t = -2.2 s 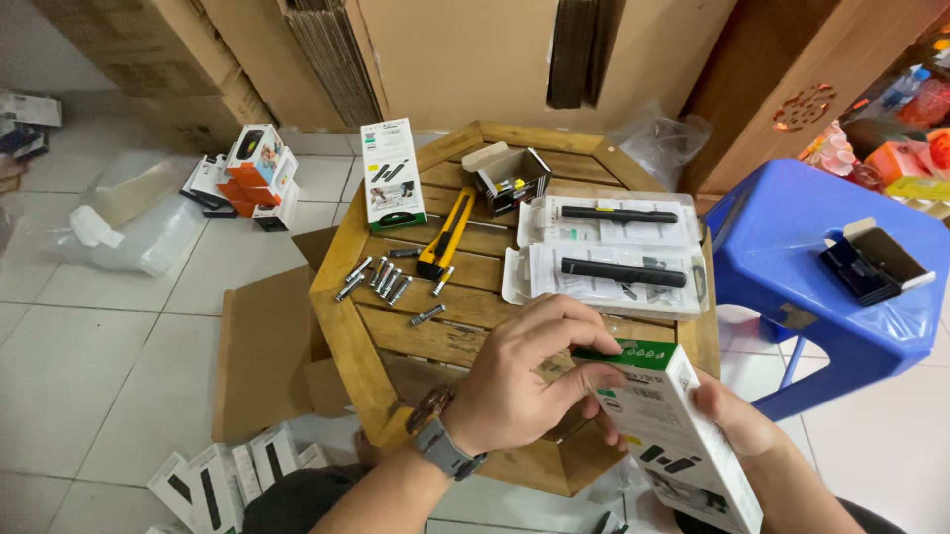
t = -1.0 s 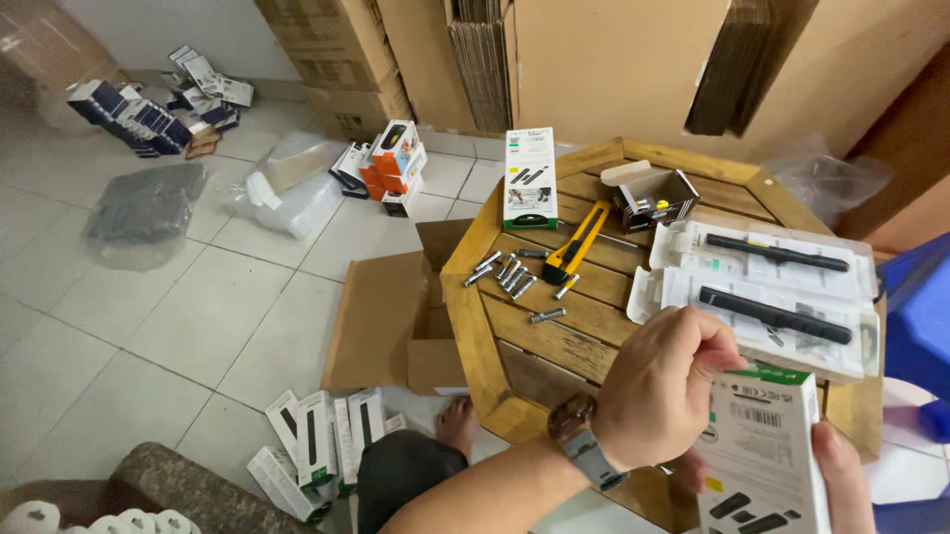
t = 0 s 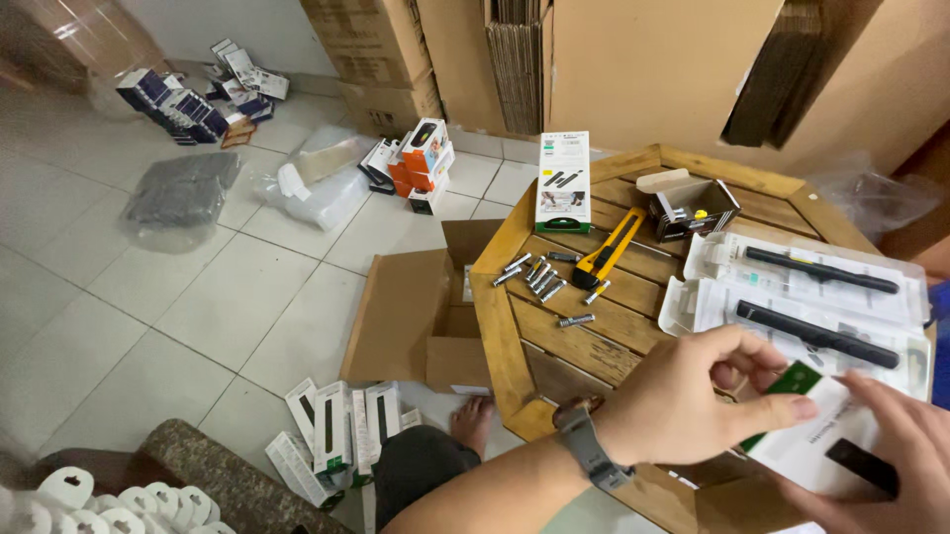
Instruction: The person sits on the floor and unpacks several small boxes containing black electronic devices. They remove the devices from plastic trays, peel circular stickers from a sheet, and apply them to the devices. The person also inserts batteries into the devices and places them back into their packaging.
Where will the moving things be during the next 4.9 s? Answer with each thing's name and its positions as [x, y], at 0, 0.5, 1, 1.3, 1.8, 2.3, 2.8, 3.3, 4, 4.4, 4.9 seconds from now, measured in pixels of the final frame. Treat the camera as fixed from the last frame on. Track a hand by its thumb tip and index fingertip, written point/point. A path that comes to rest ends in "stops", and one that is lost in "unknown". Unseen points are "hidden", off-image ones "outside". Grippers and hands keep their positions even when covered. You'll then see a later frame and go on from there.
white and green product box: [839, 445] [821, 421] [895, 442] [877, 448] [898, 450] [871, 429] [847, 402] [812, 421] stops
clear plastic tray with leaflet: hidden hidden hidden hidden hidden [688, 313] [578, 269] [655, 336] [747, 391] [752, 392] [753, 404]
black pen-shaped device: hidden hidden hidden hidden hidden [719, 328] [604, 267] [684, 335] [786, 393] [792, 392] [800, 408]
left hand: [805, 416]/[771, 379] [779, 410]/[750, 349] [758, 412]/[759, 342] [740, 407]/[726, 326] [706, 368]/[743, 348] [684, 338]/[697, 292] [526, 255]/[547, 242] [600, 318]/[611, 305] [605, 320]/[588, 301] [672, 342]/[675, 328] [759, 451]/[776, 387]
right hand: [772, 454]/[854, 371] [770, 445]/[813, 368] [772, 432]/[836, 375] [767, 445]/[817, 367] [780, 451]/[837, 370] [776, 456]/[842, 347] [839, 453]/[848, 372] [826, 405]/[868, 326] [770, 453]/[774, 347] [776, 452]/[799, 339] [754, 456]/[774, 337]

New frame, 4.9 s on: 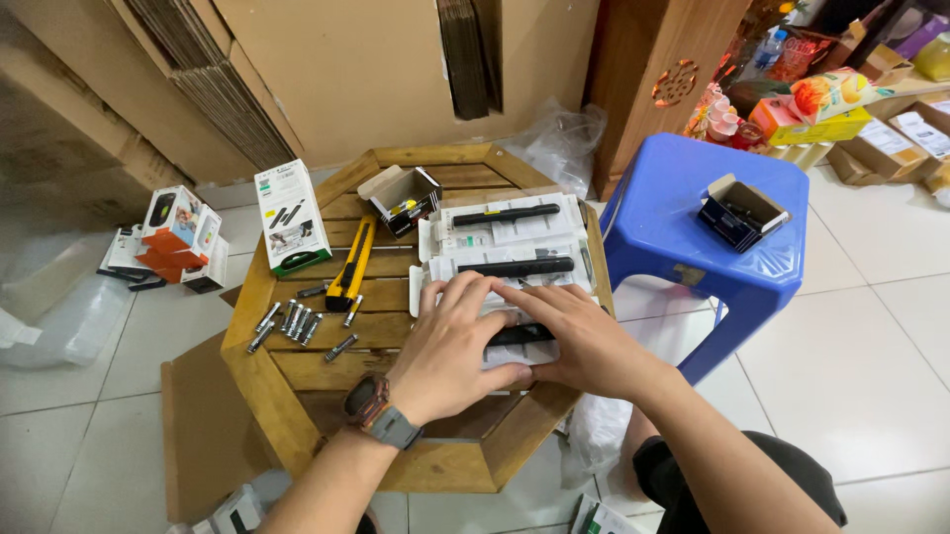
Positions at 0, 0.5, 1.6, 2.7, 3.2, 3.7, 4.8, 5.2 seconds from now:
white and green product box: [292, 217] [292, 217] [468, 254] [581, 513] outside [525, 511] [583, 421] [573, 409]
clear plastic tray with leaflet: [520, 338] [522, 339] [495, 298] stops
black pen-shaped device: [521, 334] [527, 335] [493, 291] stops
left hand: [523, 378]/[515, 321] [511, 380]/[514, 305] [435, 401]/[403, 324] [535, 511]/[522, 457] [510, 501]/[490, 495] [460, 436]/[447, 437] [492, 429]/[487, 416] [481, 405]/[441, 407]
right hand: [529, 380]/[496, 284] [553, 391]/[512, 283] [621, 345]/[571, 230] [622, 489]/[527, 456] [590, 533]/[507, 492] [553, 465]/[498, 435] [521, 464]/[511, 378] [522, 449]/[513, 355]

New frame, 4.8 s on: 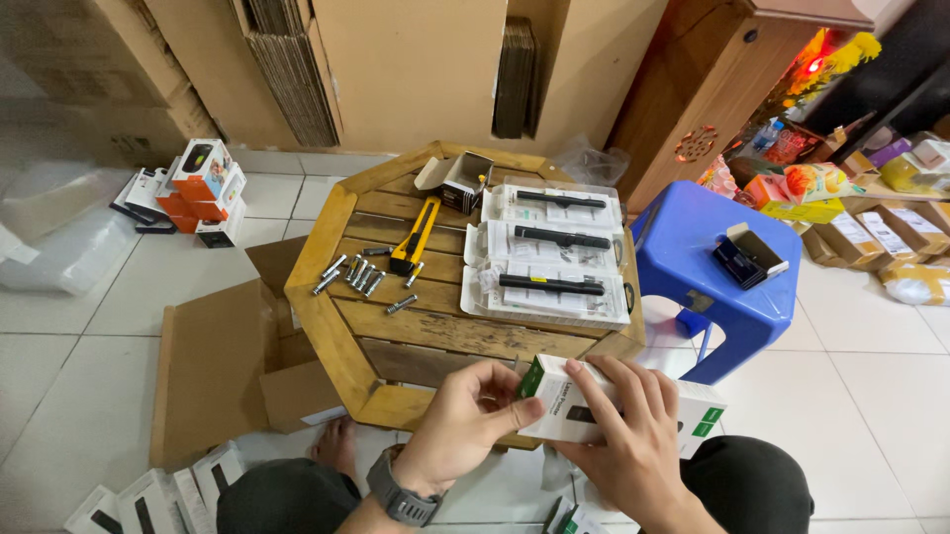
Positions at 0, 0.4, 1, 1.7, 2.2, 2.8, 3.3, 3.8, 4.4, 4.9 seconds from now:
white and green product box: [620, 406] [612, 396] [589, 379] [451, 357] stops
clear plastic tray with black device: hidden hidden [452, 337] [457, 351] [536, 358] [558, 351] [395, 344] stops
left hand: [541, 403]/[530, 395] [531, 383]/[493, 381] [402, 330]/[422, 317] [410, 350]/[424, 336] [521, 367]/[495, 321] [557, 390]/[547, 334] outside outside [239, 388]/[232, 379] [283, 283]/[274, 280]
right hand: [556, 440]/[571, 360] [555, 428]/[571, 343] [563, 417]/[581, 342] [560, 315]/[535, 285] [555, 402]/[552, 317] [559, 391]/[557, 310] unknown

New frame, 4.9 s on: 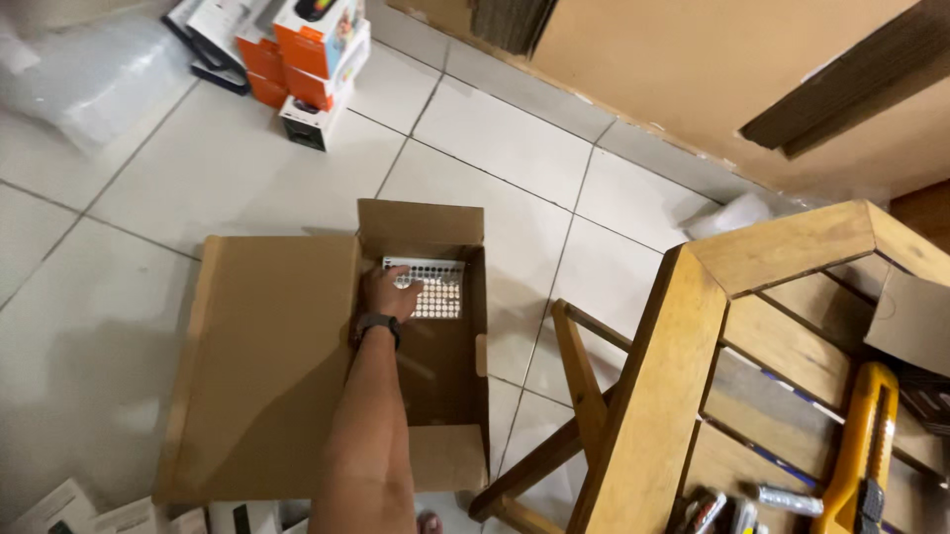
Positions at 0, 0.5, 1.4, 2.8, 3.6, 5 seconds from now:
sheet of round stickers: [426, 288] [402, 350] outside outside outside outside
left hand: [435, 265]/[420, 250] [334, 376]/[200, 336] outside unknown

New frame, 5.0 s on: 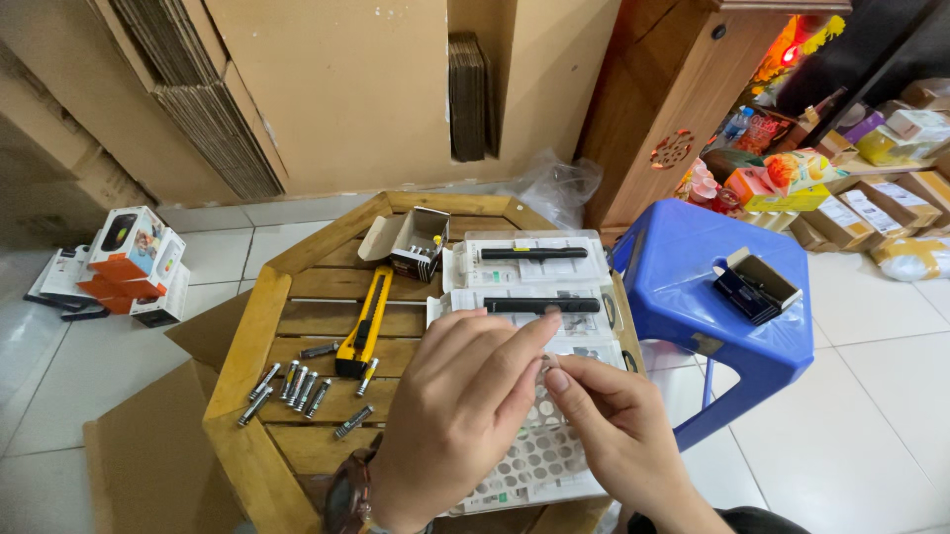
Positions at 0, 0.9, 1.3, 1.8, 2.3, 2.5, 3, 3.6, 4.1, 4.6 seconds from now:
sheet of round stickers: [531, 445] [534, 446] [534, 436] [542, 437] [538, 436] [537, 439] [543, 447] [549, 453] [553, 454] [519, 455]
left hand: [536, 366]/[548, 312] [551, 386]/[537, 290] [546, 383]/[527, 288] [556, 389]/[539, 288] [547, 381]/[532, 286] [548, 387]/[544, 298] [550, 381]/[549, 296] [549, 377]/[560, 305] [555, 376]/[565, 316] [492, 324]/[474, 262]
right hand: [557, 382]/[535, 369] [574, 379]/[563, 373] [585, 375]/[575, 360] [596, 372]/[584, 360] [588, 373]/[578, 357] [570, 380]/[560, 365] [570, 382]/[556, 371] stops

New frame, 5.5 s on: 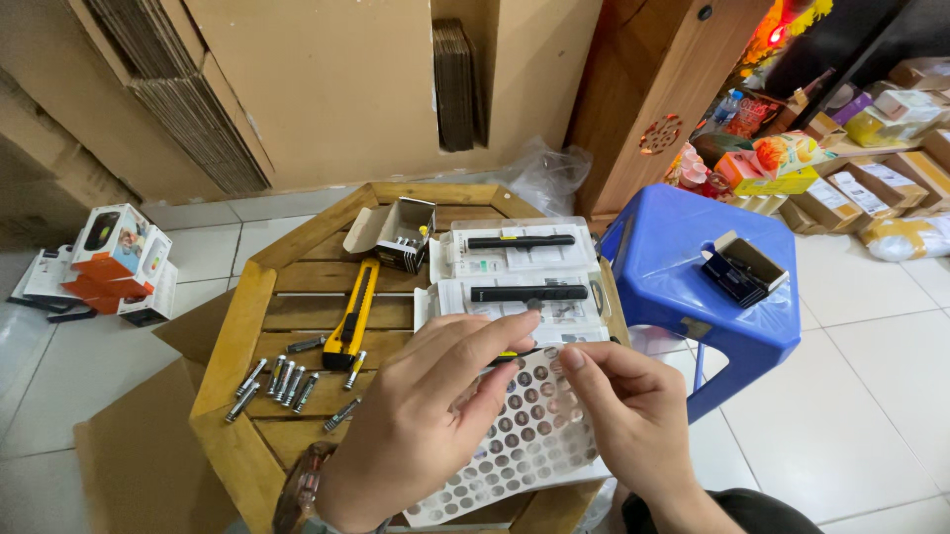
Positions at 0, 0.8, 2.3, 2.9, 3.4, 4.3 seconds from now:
black pen-shaped device: [509, 356] hidden [511, 320] [488, 377] [490, 379] [489, 385]
sheet of round stickers: [512, 441] [506, 424] [384, 366] hidden hidden hidden
left hand: [512, 368]/[528, 309] [489, 352]/[484, 281] [397, 311]/[353, 235] [476, 328]/[390, 237] [472, 324]/[390, 238] [479, 330]/[406, 235]
right hand: [574, 360]/[557, 355] [574, 351]/[561, 345] [558, 318]/[542, 319] [536, 361]/[493, 358] [527, 372]/[492, 359] [531, 382]/[481, 377]

